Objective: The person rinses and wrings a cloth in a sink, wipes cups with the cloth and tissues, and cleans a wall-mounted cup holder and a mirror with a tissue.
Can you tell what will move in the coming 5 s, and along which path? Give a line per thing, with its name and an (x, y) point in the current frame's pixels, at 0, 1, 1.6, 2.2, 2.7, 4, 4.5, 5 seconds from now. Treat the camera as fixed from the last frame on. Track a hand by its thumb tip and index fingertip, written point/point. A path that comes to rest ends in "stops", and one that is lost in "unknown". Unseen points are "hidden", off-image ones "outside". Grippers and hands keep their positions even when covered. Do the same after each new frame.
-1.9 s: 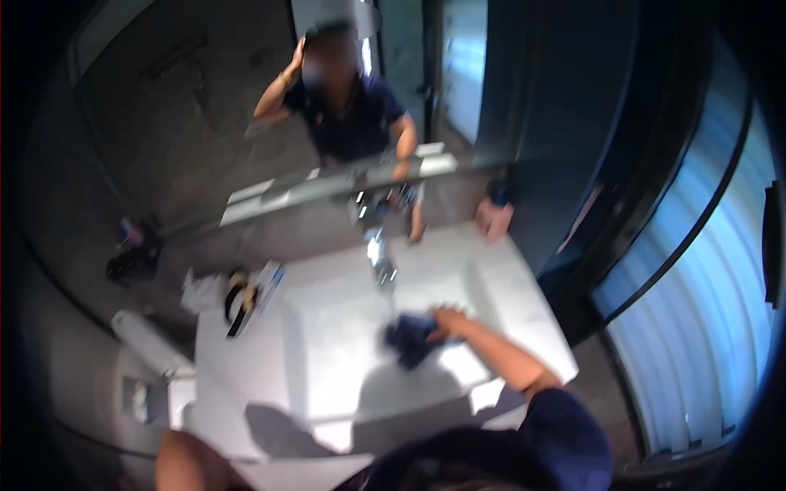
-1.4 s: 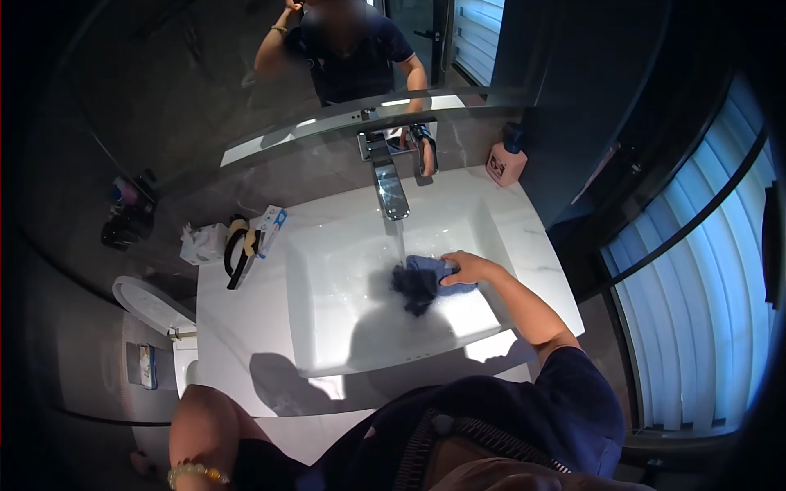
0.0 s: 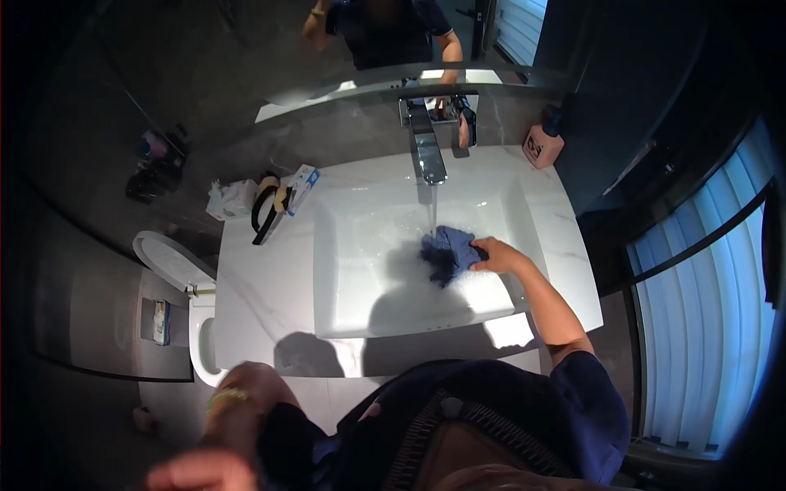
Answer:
blue cloth: (451, 254) (429, 224) (438, 220) (446, 235) (429, 224) (436, 216) (428, 219) (434, 224)
left hand: (199, 454)/(176, 403) (416, 227)/(424, 235) (420, 187)/(436, 194) (434, 198)/(438, 199) (417, 183)/(424, 184) (416, 195)/(433, 200) (429, 206)/(425, 200) (437, 203)/(432, 198)
right hand: (474, 270)/(473, 245) (424, 198)/(422, 206) (439, 215)/(439, 220) (465, 259)/(461, 229) (424, 247)/(418, 226) (451, 202)/(446, 200) (438, 208)/(428, 210) (430, 215)/(422, 227)

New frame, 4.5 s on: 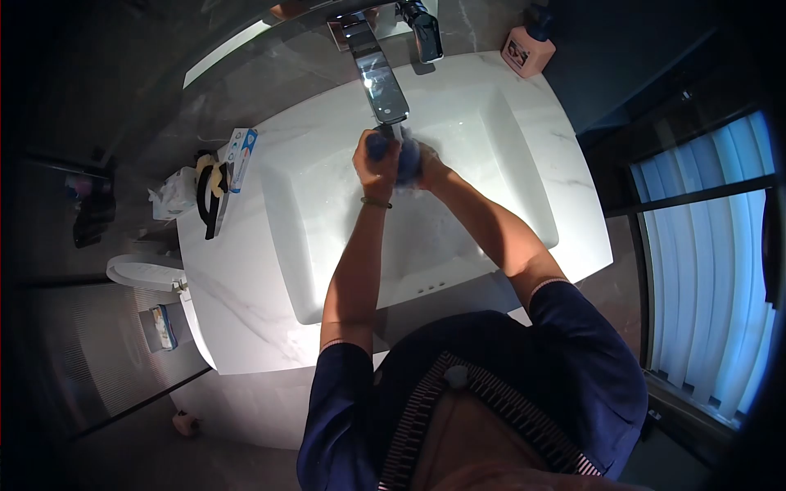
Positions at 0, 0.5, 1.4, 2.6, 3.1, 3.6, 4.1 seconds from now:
blue cloth: (395, 156) (404, 161) (392, 151) (429, 190) (422, 226) (444, 244) (452, 235)
left hand: (394, 144)/(387, 137) (402, 138)/(395, 134) (402, 141)/(381, 128) (460, 218)/(461, 215) (464, 238)/(455, 242) (478, 255)/(469, 259) (503, 270)/(503, 268)
right hand: (406, 138)/(395, 143) (398, 149)/(391, 164) (406, 121)/(385, 141) (393, 199)/(403, 202) (402, 226)/(412, 227) (421, 234)/(432, 232) (440, 217)/(444, 218)

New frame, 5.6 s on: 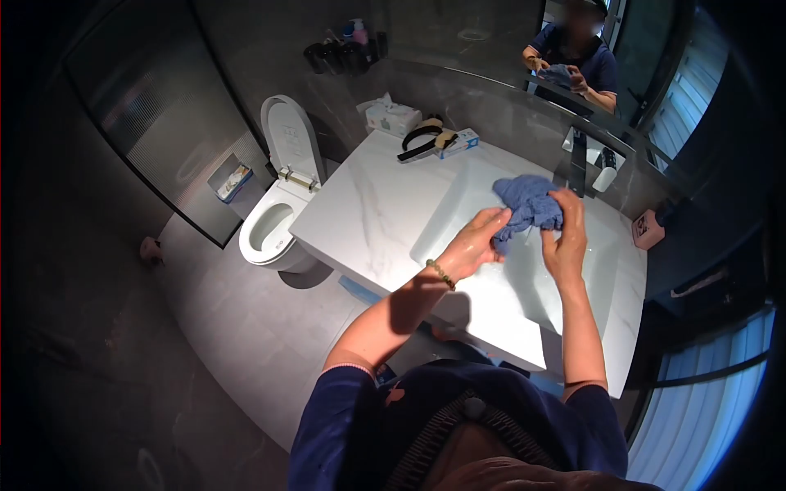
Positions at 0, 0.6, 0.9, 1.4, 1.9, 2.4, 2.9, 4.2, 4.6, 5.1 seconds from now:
blue cloth: (528, 206) (335, 276) (318, 208) (246, 215) (268, 159) (358, 104) (376, 70) (375, 106) (341, 110) (346, 105)
left hand: (509, 218)/(511, 216) (253, 235)/(256, 228) (226, 267)/(223, 260) (224, 228)/(220, 226) (231, 150)/(231, 145) (336, 134)/(351, 135) (366, 69)/(379, 62) (338, 127)/(351, 119) (345, 80)/(354, 81) (345, 64)/(355, 61)
right hand: (542, 221)/(555, 195) (405, 191)/(410, 190) (339, 132)/(331, 143) (243, 179)/(246, 175) (282, 124)/(279, 118) (347, 99)/(354, 82) (382, 36)/(381, 26) (403, 91)/(414, 83) (359, 90)/(361, 85) (360, 94)/(360, 91)

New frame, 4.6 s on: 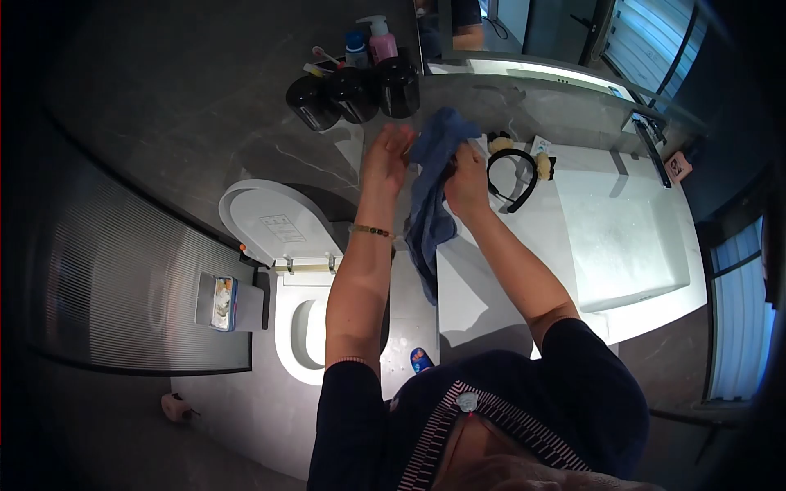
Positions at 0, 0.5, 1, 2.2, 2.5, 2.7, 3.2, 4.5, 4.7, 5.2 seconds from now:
blue cloth: (434, 184) (459, 179) (532, 211) (507, 222) (487, 246) (487, 245) (488, 256) (523, 256) (520, 257) (490, 273)
black cup: (398, 88) (397, 75) (441, 178) (475, 277) (450, 238) (456, 235) (466, 253) (492, 295) (449, 269) (456, 259)
left hand: (386, 125)/(395, 123) (383, 100)/(393, 89) (407, 146)/(420, 131) (453, 244)/(473, 227) (415, 206)/(446, 202) (433, 217)/(451, 200) (483, 271)/(475, 223) (475, 301)/(473, 257) (430, 283)/(448, 244) (473, 293)/(451, 231)
right hand: (456, 144)/(445, 133) (484, 157)/(465, 147) (554, 206)/(546, 174) (538, 194)/(518, 190) (470, 238)/(495, 201) (465, 252)/(489, 212) (493, 220)/(492, 215) (529, 217)/(522, 218) (590, 207)/(570, 208) (478, 273)/(498, 226)

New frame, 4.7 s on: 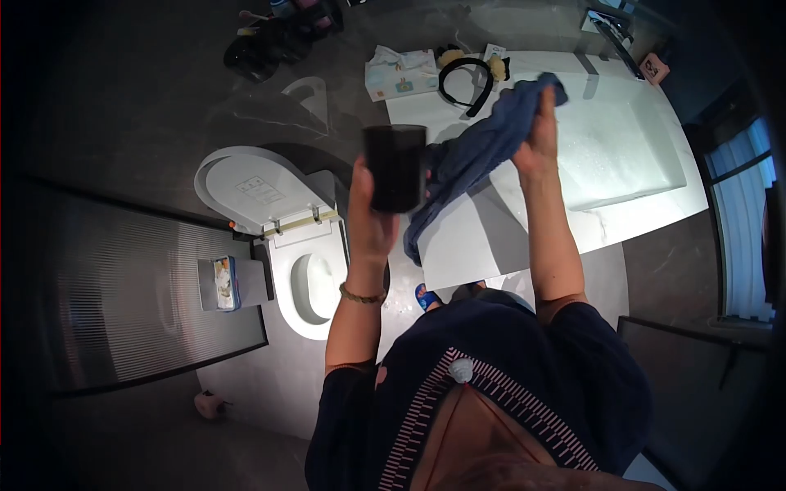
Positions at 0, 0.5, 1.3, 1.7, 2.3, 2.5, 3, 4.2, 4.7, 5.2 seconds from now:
blue cloth: (479, 150) (434, 161) (493, 134) (423, 168) (477, 141) (502, 153) (534, 167) (522, 167) (502, 181) (464, 200)
black cup: (394, 167) (398, 155) (387, 173) (404, 181) (377, 158) (351, 115) (314, 10) (326, 22) stops
black cup: (285, 41) (285, 41) (285, 41) (285, 41) (285, 41) (285, 41) (285, 41) (285, 41) (284, 34) (234, 40)
left hand: (376, 184)/(390, 144) (426, 187)/(386, 127) (401, 203)/(351, 148) (409, 207)/(397, 154) (390, 184)/(384, 153) (354, 121)/(356, 109) (323, 24)/outside (299, 20)/outside (286, 44)/(268, 17) (227, 47)/(187, 28)
right hand: (545, 87)/(521, 90) (422, 162)/(429, 108) (541, 109)/(506, 88) (423, 180)/(414, 147) (498, 122)/(494, 97) (558, 135)/(529, 92) (620, 155)/(597, 110) (604, 149)/(578, 108) (569, 156)/(543, 120) (479, 140)/(492, 127)

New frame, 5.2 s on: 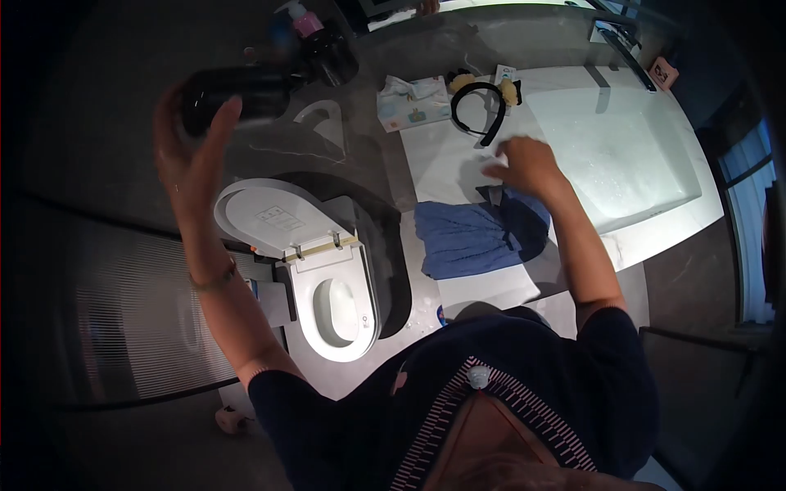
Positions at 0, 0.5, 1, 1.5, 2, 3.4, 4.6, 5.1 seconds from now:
black cup: (237, 97) (330, 209) (406, 175) (519, 140) (593, 128) (650, 165) (621, 137) (592, 133)
white tissue: hidden (396, 79) (493, 123) (624, 122) (626, 97) (648, 126) (651, 150) (672, 131)
left hand: (232, 105)/(188, 83) (308, 216)/(310, 205) (376, 177)/(396, 167) (496, 134)/(504, 128) (584, 122)/(579, 117) (657, 173)/(656, 138) (631, 141)/(608, 122) (566, 116)/(585, 131)
right hand: (493, 174)/(506, 158) (403, 63)/(415, 60) (538, 93)/(526, 91) (656, 122)/(645, 124) (651, 97)/(637, 89) (657, 112)/(660, 143) (653, 149)/(654, 164) (678, 132)/(672, 139)

